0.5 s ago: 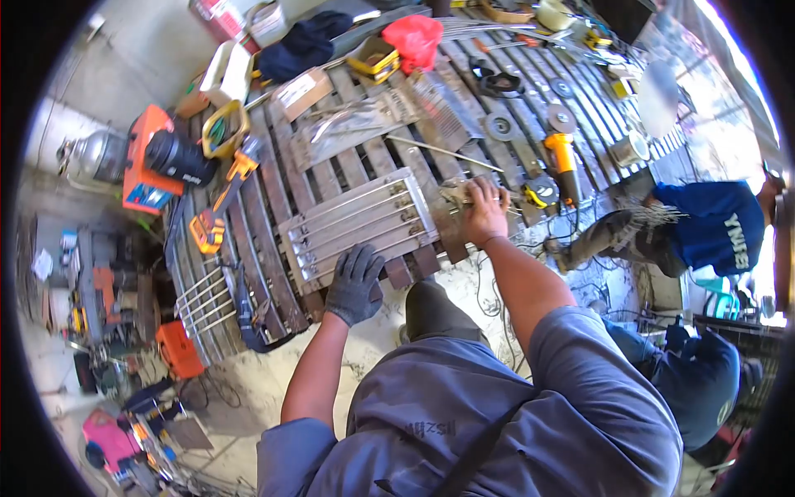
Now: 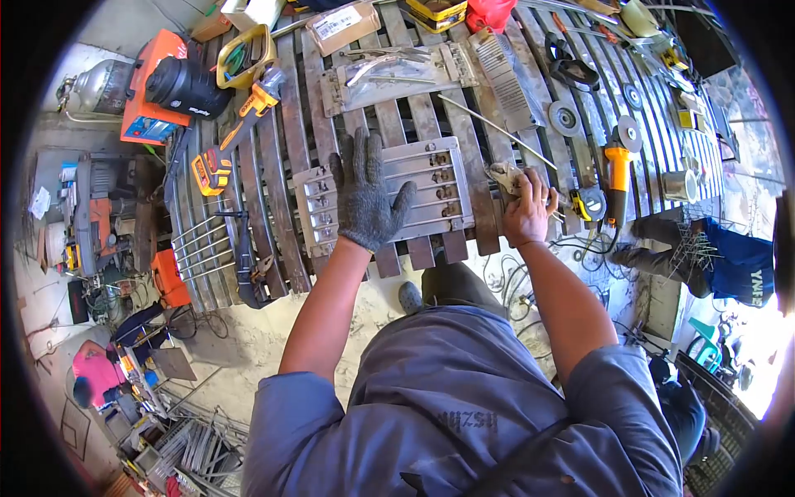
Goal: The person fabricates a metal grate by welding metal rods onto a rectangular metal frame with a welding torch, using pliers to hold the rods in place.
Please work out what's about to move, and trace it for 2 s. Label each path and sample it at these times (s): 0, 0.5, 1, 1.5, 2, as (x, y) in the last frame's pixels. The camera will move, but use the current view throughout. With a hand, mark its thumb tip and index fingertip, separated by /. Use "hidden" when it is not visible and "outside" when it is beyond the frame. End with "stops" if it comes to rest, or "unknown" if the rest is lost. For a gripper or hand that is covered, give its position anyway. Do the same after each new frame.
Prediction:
left hand: (413, 191)/(378, 143) (420, 194)/(387, 152) (425, 188)/(400, 150) (426, 182)/(403, 149) (432, 179)/(412, 145)

